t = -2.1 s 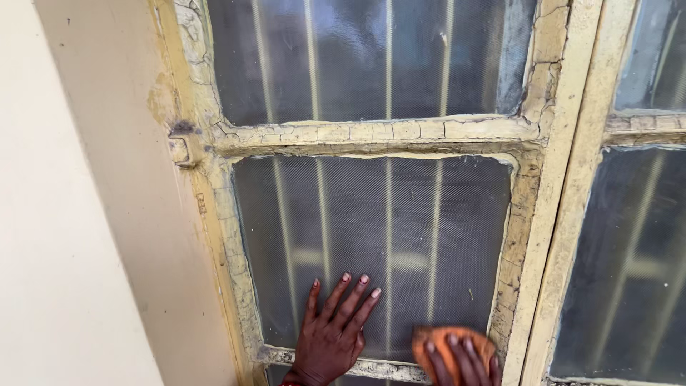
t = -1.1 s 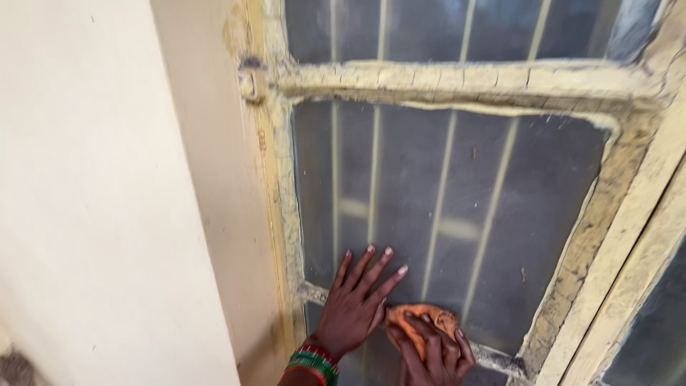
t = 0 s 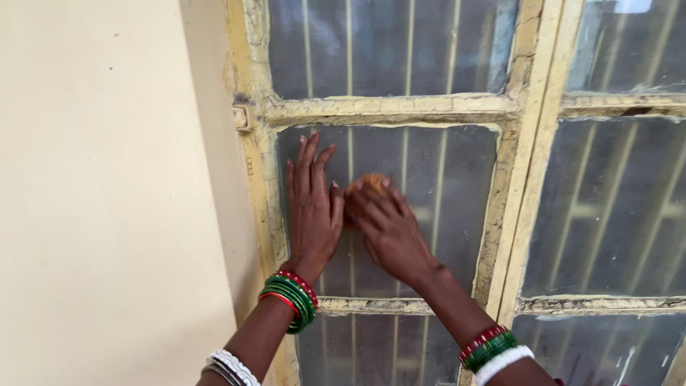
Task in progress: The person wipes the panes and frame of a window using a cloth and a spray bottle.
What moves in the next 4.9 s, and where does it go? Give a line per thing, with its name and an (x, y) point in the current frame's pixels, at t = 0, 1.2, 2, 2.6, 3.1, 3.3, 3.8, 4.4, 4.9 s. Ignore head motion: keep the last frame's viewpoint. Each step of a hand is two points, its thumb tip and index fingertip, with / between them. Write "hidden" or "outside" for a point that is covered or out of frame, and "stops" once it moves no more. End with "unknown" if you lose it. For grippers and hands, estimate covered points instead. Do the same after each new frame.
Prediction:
orange cleaning cloth: (368, 193) (346, 150) (314, 190) (318, 230) (316, 225) (321, 258) (327, 254) (340, 331) (415, 240)
left hand: (333, 182)/(332, 144) (315, 154)/(321, 112) (289, 257)/(271, 202) (304, 299)/(290, 245) (295, 313)/(280, 262) (291, 325)/(280, 271) (304, 321)/(293, 266) (304, 321)/(315, 286) (311, 304)/(321, 268)
right hand: (376, 231)/(353, 203) (328, 172)/(320, 147) (311, 221)/(288, 194) (316, 259)/(301, 239) (315, 252)/(294, 230) (318, 287)/(299, 267) (325, 286)/(308, 264) (354, 348)/(336, 335) (423, 265)/(412, 232)

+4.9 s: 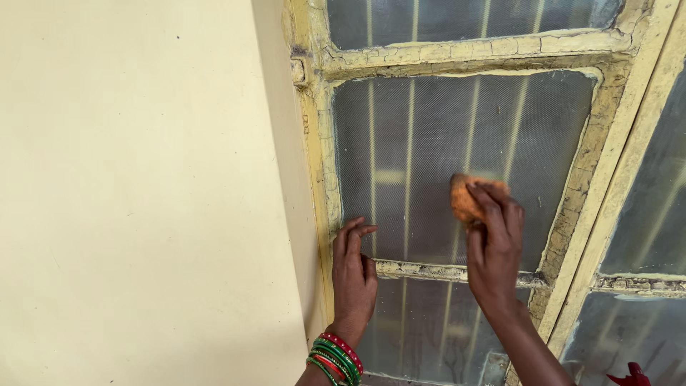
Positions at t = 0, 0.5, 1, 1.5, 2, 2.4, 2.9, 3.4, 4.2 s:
orange cleaning cloth: (475, 198) (496, 230) (409, 245) (449, 258) (457, 266) (443, 278) (449, 270) (418, 251) (448, 274)
left hand: (362, 260)/(372, 225) (357, 243)/(374, 216) (361, 238)/(365, 208) (422, 253)/(413, 246) (466, 285)/(442, 247) (412, 233)/(411, 251) (442, 263)/(407, 210) (402, 232)/(379, 204) (454, 276)/(441, 239)
right hand: (482, 225)/(472, 189) (490, 248)/(473, 218) (408, 266)/(383, 243) (476, 255)/(469, 244) (489, 258)/(477, 257) (516, 248)/(494, 235) (472, 268)/(460, 260) (497, 266)/(513, 232) (473, 244)/(482, 213)

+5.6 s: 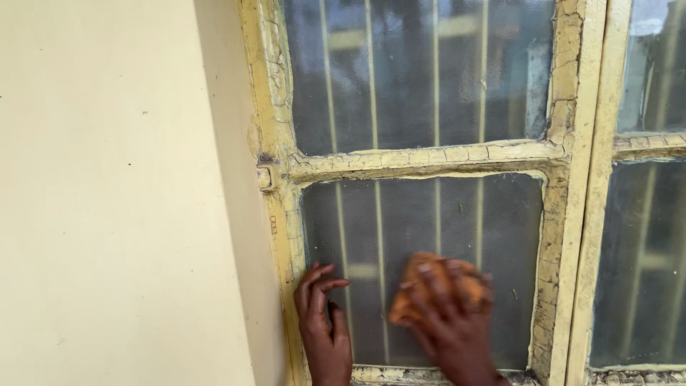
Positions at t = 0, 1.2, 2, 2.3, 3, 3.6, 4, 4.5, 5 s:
orange cleaning cloth: (437, 289) (466, 210) (525, 156) (389, 166) (516, 159) (350, 168) (535, 164) (509, 243) (441, 298)
left hand: (331, 310)/(340, 279) (349, 232)/(348, 200) (346, 238)/(347, 212) (346, 235)/(346, 210) (341, 235)/(342, 207) (338, 241)/(324, 212) (344, 237)/(339, 207) (343, 234)/(344, 204) (343, 243)/(347, 207)
right hand: (402, 320)/(409, 282) (428, 233)/(441, 202) (494, 178)/(526, 137) (357, 197)/(372, 150) (470, 177)/(507, 137) (338, 205)/(329, 161) (501, 188)/(528, 145) (477, 256)/(506, 224) (426, 323)/(417, 292)

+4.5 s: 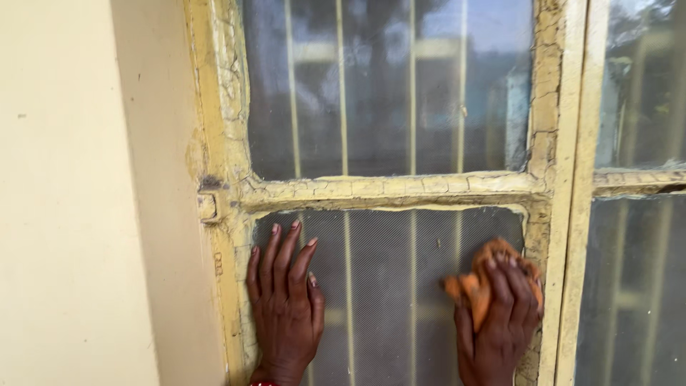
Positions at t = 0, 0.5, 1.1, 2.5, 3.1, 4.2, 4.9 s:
orange cleaning cloth: (493, 282) (420, 346) (368, 280) (286, 302) outside outside outside
left hand: (309, 274)/(311, 239) (308, 284)/(314, 242) (295, 293)/(302, 252) outside/(256, 382) outside outside outside
right hand: (458, 296)/(490, 261) (403, 375)/(393, 339) (349, 324)/(343, 275) (282, 354)/(243, 325) outside outside outside

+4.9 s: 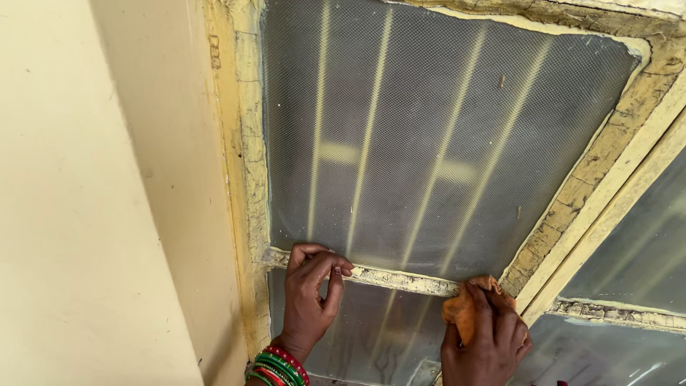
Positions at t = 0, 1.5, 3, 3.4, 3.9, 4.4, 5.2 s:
orange cleaning cloth: (475, 306) (431, 319) (453, 317) (478, 301) (464, 301) (415, 305) (478, 302)
right hand: (460, 325)/(476, 286) (411, 341)/(425, 302) (435, 330)/(461, 305) (449, 318)/(481, 284) (459, 321)/(469, 289) (409, 326)/(413, 284) (456, 327)/(475, 293)

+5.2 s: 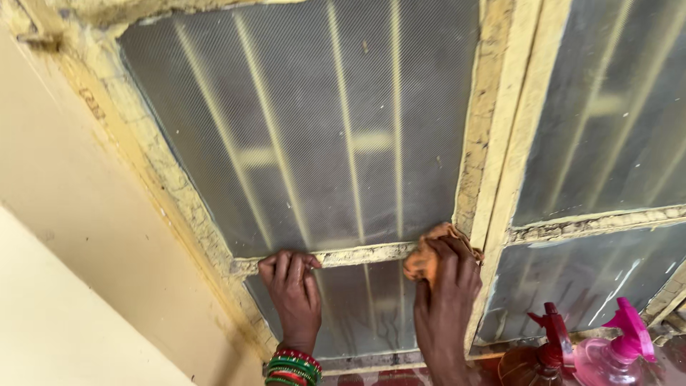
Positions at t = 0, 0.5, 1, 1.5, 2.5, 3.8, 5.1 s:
orange cleaning cloth: (439, 254) (385, 305) (457, 309) (446, 314) (604, 361) (549, 375) (400, 308)
amber spray bottle with dark red trigger: (538, 355) (538, 355) (538, 355) (538, 355) (542, 350) outside outside
left hand: (306, 270)/(316, 268) (298, 272)/(309, 267) (412, 327)/(406, 296) (416, 337)/(405, 319) (559, 366)/(538, 305) outside/(430, 360) (309, 349)/(307, 343)
right hand: (426, 283)/(434, 247) (400, 315)/(410, 270) (486, 314)/(465, 292) (456, 322)/(469, 292) (599, 364)/(641, 325) (537, 375)/(564, 345) (394, 332)/(393, 299)

